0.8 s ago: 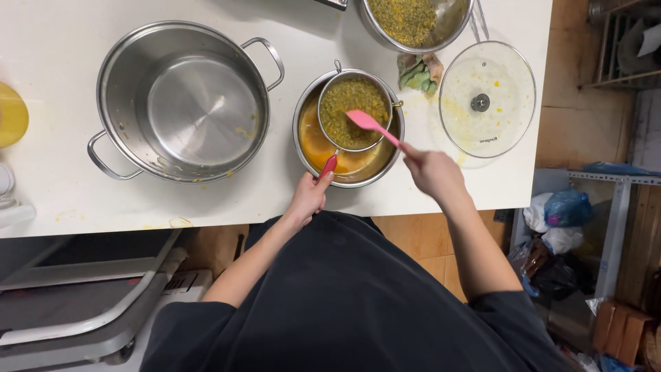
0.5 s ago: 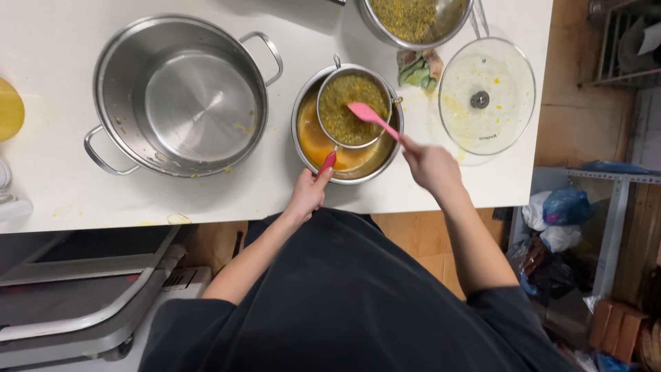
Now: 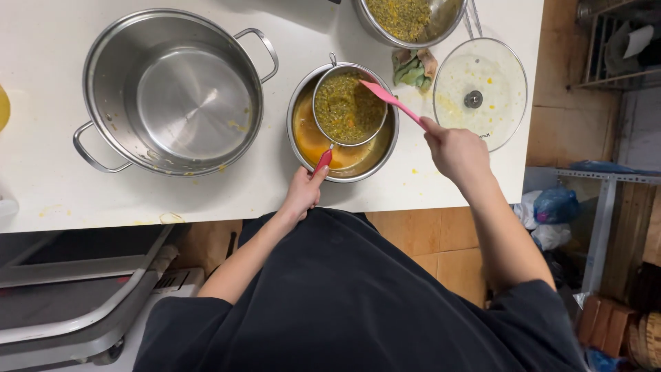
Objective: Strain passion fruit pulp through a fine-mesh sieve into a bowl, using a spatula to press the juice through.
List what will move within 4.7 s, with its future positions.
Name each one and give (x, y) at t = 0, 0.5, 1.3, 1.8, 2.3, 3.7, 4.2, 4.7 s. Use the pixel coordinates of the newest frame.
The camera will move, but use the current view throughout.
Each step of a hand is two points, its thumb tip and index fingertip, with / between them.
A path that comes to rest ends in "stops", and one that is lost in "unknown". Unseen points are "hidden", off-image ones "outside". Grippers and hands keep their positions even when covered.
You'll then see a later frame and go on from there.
pink silicone spatula: (395, 101) (391, 101) (379, 103) (371, 132) (383, 108) (357, 125) (369, 125) (358, 120)
right hand: (426, 138)/(421, 123) (420, 138)/(416, 124) (404, 141)/(397, 124) (408, 155)/(401, 142) (410, 145)/(405, 130) (392, 143)/(383, 137) (396, 139)/(389, 134) (386, 140)/(383, 134)

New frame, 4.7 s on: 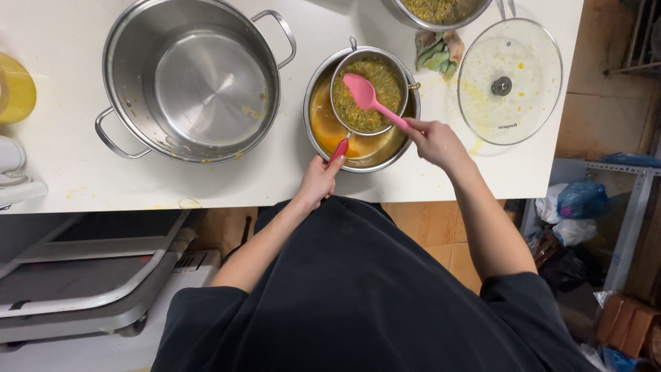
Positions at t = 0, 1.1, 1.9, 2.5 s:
left hand: (342, 156)/(339, 159) (338, 156)/(336, 161) (332, 160)/(327, 165) (332, 160)/(327, 166)
right hand: (408, 129)/(404, 123) (405, 130)/(400, 127) (408, 131)/(409, 131) (393, 139)/(397, 146)

